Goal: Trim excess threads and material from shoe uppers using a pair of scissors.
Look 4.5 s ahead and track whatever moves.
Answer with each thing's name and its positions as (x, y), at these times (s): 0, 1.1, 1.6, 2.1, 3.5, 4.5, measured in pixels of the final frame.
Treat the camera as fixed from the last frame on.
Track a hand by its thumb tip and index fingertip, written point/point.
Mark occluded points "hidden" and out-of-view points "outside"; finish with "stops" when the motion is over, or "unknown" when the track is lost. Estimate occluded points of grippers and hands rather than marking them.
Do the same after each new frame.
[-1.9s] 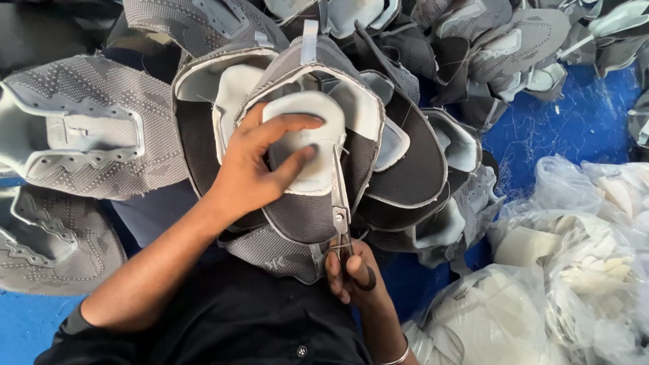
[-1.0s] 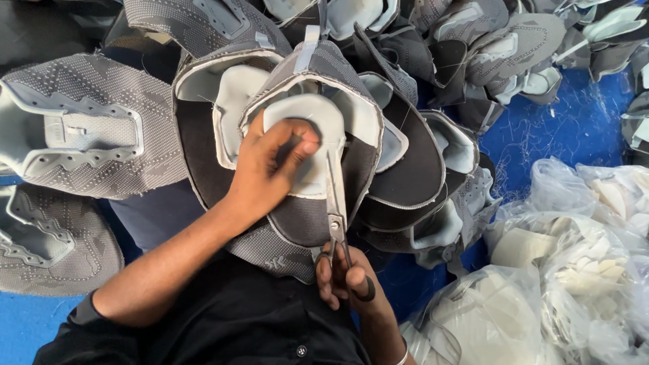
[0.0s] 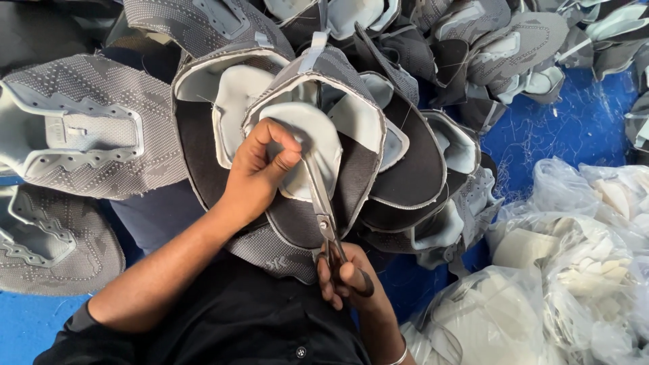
metal scissors: (324, 223) (327, 228) (317, 221) (346, 224) (365, 220) (365, 217)
gray knit shoe upper: (314, 155) (313, 162) (314, 163) (315, 164) (322, 171) (303, 144)
left hand: (299, 153)/(293, 151) (298, 144)/(297, 138) (291, 152)/(287, 152) (297, 165)/(272, 141) (279, 187)/(279, 175) (243, 178)/(194, 129)
right hand: (351, 265)/(326, 277) (355, 277)/(326, 283) (344, 268)/(321, 277) (368, 278)/(336, 275) (364, 260)/(342, 258) (365, 252)/(342, 255)

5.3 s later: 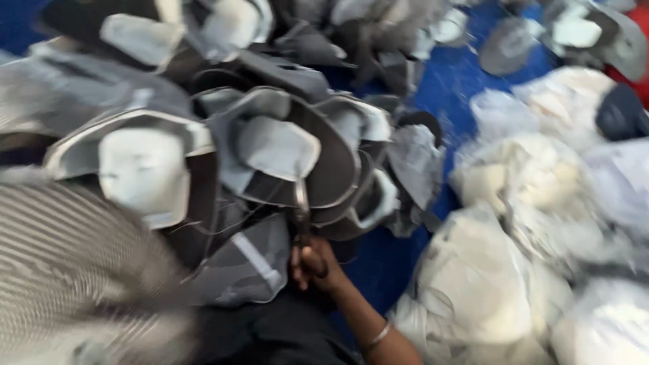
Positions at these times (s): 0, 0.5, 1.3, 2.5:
metal scissors: (302, 218) (298, 219) (313, 217) (269, 214)
gray knit shoe upper: (137, 182) (137, 182) (133, 202) outside
right hand: (308, 247)/(297, 259) (309, 255)/(296, 266) (308, 251)/(298, 257) (303, 238)/(273, 271)

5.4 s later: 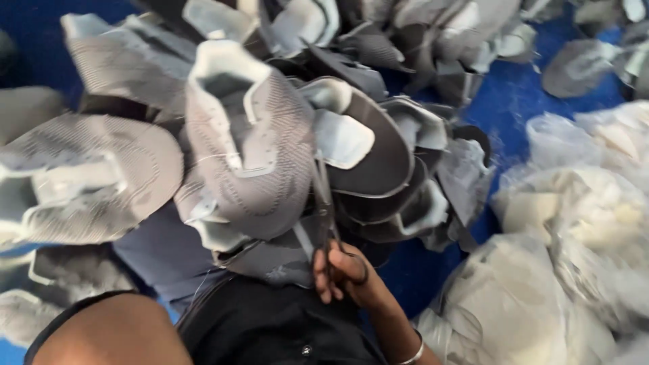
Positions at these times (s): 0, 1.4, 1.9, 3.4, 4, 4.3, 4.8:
metal scissors: (326, 215) (291, 222) (309, 224) (299, 216) (309, 223) (319, 219) (327, 214)
gray knit shoe upper: (248, 142) (239, 143) (235, 140) (253, 139) (252, 122) (256, 138) (269, 148)
right hand: (334, 253)/(318, 267) (334, 240)/(314, 277) (351, 248)/(321, 272) (335, 236)/(312, 269) (336, 257)/(306, 256) (340, 250)/(316, 267) (342, 247)/(322, 268)

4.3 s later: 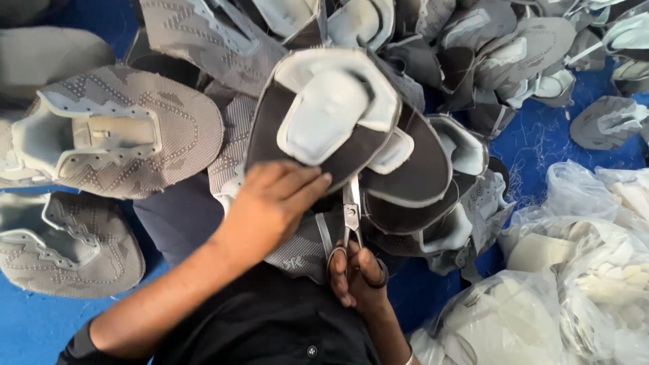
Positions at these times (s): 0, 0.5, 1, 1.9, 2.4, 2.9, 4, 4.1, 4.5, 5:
metal scissors: (352, 215) (361, 212) (380, 241) (336, 216) (331, 210) (328, 212) (332, 214) (336, 216) (365, 208) (346, 194)
gray knit shoe upper: (322, 122) (327, 134) (323, 135) (323, 137) (323, 138) (321, 143) (327, 136) (327, 137) (326, 135) (325, 131)
left hand: (309, 203)/(328, 174) (303, 181)/(298, 164) (312, 162)/(320, 157) (283, 140)/(281, 135) (284, 155)/(283, 147) (280, 159)/(280, 155) (298, 157)/(298, 144) (313, 154)/(313, 135) (323, 130)/(322, 122) (312, 128)/(312, 129)
right hand: (368, 249)/(339, 260) (371, 247)/(344, 263) (402, 277)/(378, 288) (375, 249)/(347, 270) (372, 238)/(344, 265) (369, 236)/(343, 263) (367, 244)/(342, 264) (369, 250)/(344, 268) (396, 250)/(356, 258) (378, 230)/(345, 248)

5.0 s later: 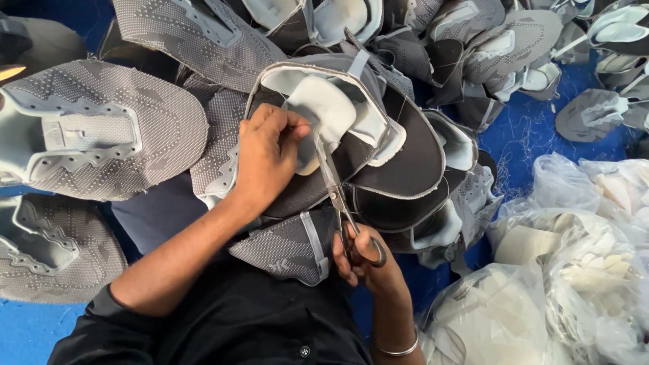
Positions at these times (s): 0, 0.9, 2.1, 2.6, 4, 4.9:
metal scissors: (337, 197) (344, 194) (332, 201) (327, 207) (354, 223) (360, 222)
gray knit shoe upper: (314, 134) (313, 139) (314, 142) (313, 142) (312, 139) (279, 118)
left hand: (302, 131)/(302, 132) (324, 125)/(328, 106) (295, 135)/(274, 101) (302, 154)/(285, 151) (316, 178)/(299, 141) (235, 149)/(245, 133)
right hand: (369, 233)/(337, 250) (373, 237)/(337, 248) (374, 250)/(331, 256) (366, 253)/(327, 269) (369, 280)/(333, 276) (375, 271)/(339, 270)

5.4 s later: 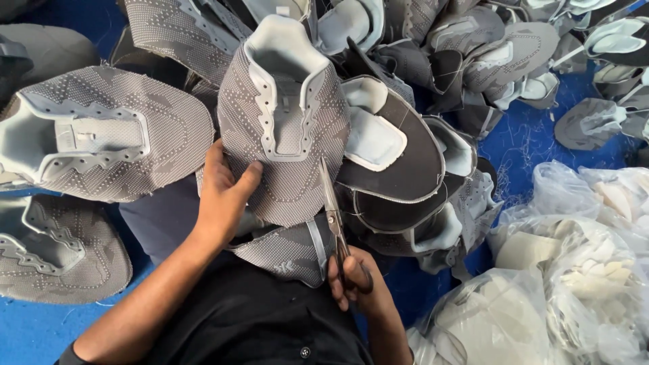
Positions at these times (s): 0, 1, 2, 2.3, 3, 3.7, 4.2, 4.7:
metal scissors: (334, 221) (348, 220) (344, 237) (349, 237) (346, 248) (339, 236) (347, 238) (341, 231)
gray knit shoe upper: (285, 124) (323, 144) (317, 131) stops
left hand: (257, 164)/(240, 134) (313, 171)/(310, 143) (296, 189)/(307, 175) (318, 197)/(332, 175) (302, 175)/(311, 171) (309, 175)/(312, 175) (314, 174)/(323, 167) (304, 173)/(313, 168)
right hand: (354, 258)/(333, 271) (367, 252)/(339, 268) (356, 275)/(345, 286) (358, 277)/(346, 287) (391, 283)/(353, 298) (381, 272)/(346, 292) (397, 272)/(351, 292) (390, 263)/(347, 287)

